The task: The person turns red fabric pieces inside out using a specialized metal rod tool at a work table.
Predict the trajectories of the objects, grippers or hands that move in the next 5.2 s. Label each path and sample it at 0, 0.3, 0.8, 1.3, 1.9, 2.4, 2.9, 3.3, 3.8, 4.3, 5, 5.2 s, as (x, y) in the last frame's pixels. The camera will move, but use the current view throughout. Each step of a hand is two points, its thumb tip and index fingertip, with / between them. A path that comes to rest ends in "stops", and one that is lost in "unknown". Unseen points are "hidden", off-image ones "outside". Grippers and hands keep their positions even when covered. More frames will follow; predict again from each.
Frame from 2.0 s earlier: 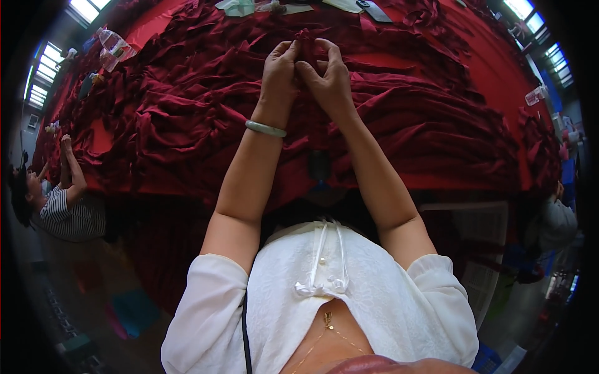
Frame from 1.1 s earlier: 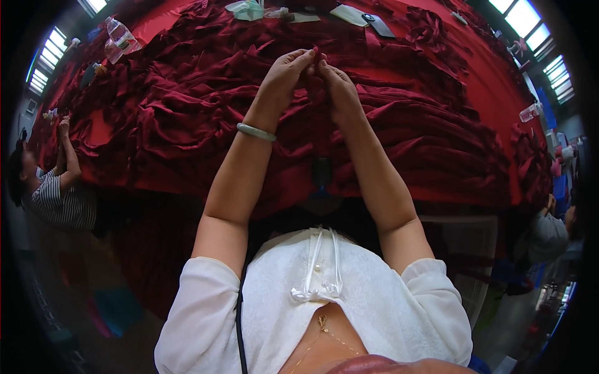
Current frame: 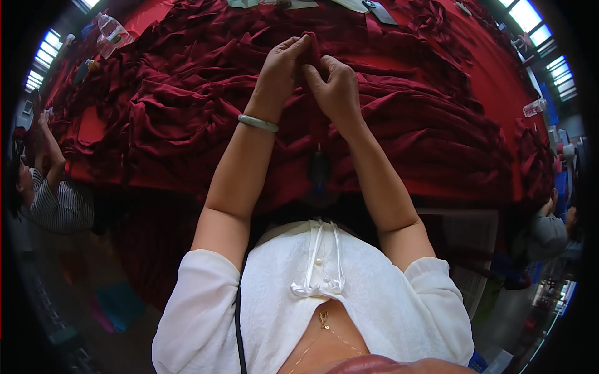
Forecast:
dark red fabric strip: (312, 79) (313, 79) (313, 86) (312, 86) (316, 89) (316, 90) (210, 15) (284, 30) (346, 87) (326, 89) (312, 87) hidden
left hand: (305, 39)/(308, 40) (296, 39)/(301, 39) (304, 40)/(302, 41) (301, 45)/(304, 46) (308, 35)/(314, 37) (307, 33)/(317, 35) (191, 10)/(188, 1) (124, 72)/(123, 65) (212, 86)/(210, 85) (192, 118)/(206, 96) (303, 43)/(305, 22) (327, 45)/(326, 41)
right hand: (311, 67)/(313, 75) (319, 54)/(309, 69) (309, 59)/(317, 70) (306, 32)/(313, 47) (314, 43)/(328, 56) (313, 40)/(319, 50) outside (408, 16)/(412, 18) (481, 121)/(483, 123) (488, 105)/(497, 105) (349, 43)/(345, 35) (377, 13)/(375, 9)

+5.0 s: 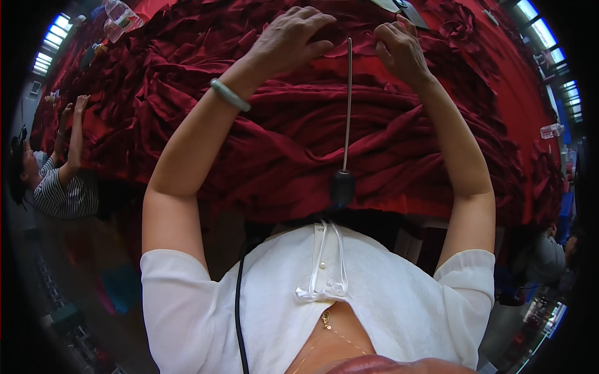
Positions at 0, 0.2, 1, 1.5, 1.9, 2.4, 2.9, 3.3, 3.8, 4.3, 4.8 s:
dark red fabric strip: hidden (379, 34) (379, 32) (359, 39) (374, 39) (340, 40) (372, 28) (373, 29) (331, 66) (339, 70) (342, 71)
left hand: (331, 41)/(334, 18) (357, 45)/(355, 40) (298, 39)/(293, 37) (333, 43)/(332, 44) (329, 51)/(328, 50) (337, 31)/(344, 35) (351, 2)/(354, 1) (349, 26)/(349, 27) (326, 62)/(337, 54) (330, 66)/(340, 59) (343, 65)/(346, 65)
right hand: (380, 44)/(377, 36) (415, 17)/(413, 12) (477, 32)/(477, 28) (376, 30)/(376, 35) (415, 20)/(422, 22) (339, 29)/(333, 34) outside outside (338, 60)/(349, 64) (346, 63)/(354, 66) (345, 65)/(353, 67)

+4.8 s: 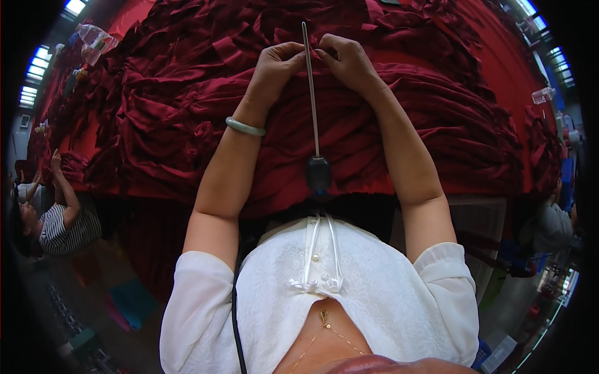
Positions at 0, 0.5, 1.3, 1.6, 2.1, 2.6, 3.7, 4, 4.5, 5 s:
dark red fabric strip: (312, 58) (301, 22) (306, 35) (305, 37) (304, 56) (304, 44) (307, 64) (310, 67) (311, 54) (307, 58)
left hand: (310, 52)/(314, 51) (296, 21)/(293, 22) (297, 45)/(296, 50) (298, 36)/(303, 40) (298, 25)/(299, 32) (278, 51)/(290, 60) (301, 62)/(285, 27) (300, 58)/(286, 25) (294, 51)/(299, 31) (289, 17)/(304, 17)
right hand: (314, 51)/(322, 52) (307, 15)/(312, 16) (317, 51)/(322, 54) (318, 31)/(326, 47) (311, 80)/(314, 95) (298, 54)/(311, 49) (313, 67)/(318, 66) (334, 22)/(311, 34) (308, 50)/(315, 45) (302, 88)/(308, 85)

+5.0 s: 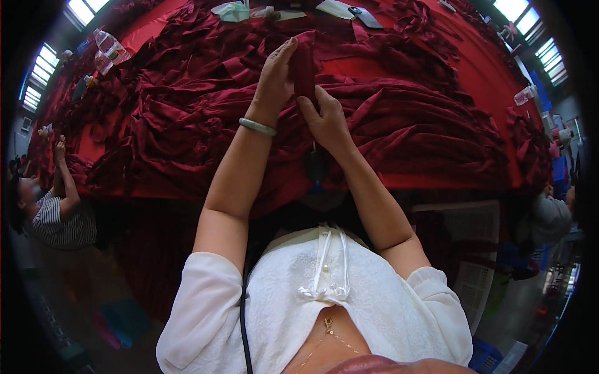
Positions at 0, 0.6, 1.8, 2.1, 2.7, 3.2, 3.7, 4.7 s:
dark red fabric strip: (304, 73) (307, 78) (300, 88) (303, 88) (300, 85) (301, 86) (303, 89) (304, 96)
left hand: (290, 39)/(302, 39) (294, 63)/(297, 54) (297, 43)/(299, 48) (288, 53)/(292, 58) (299, 38)/(295, 44) (294, 43)/(294, 48) (291, 50)/(294, 54) (299, 46)/(305, 49)
right hand: (300, 98)/(305, 97) (306, 108)/(310, 107) (300, 62)/(305, 76) (298, 63)/(305, 74) (302, 63)/(305, 76) (302, 68)/(305, 83) (301, 44)/(303, 60) (304, 60)/(315, 72)

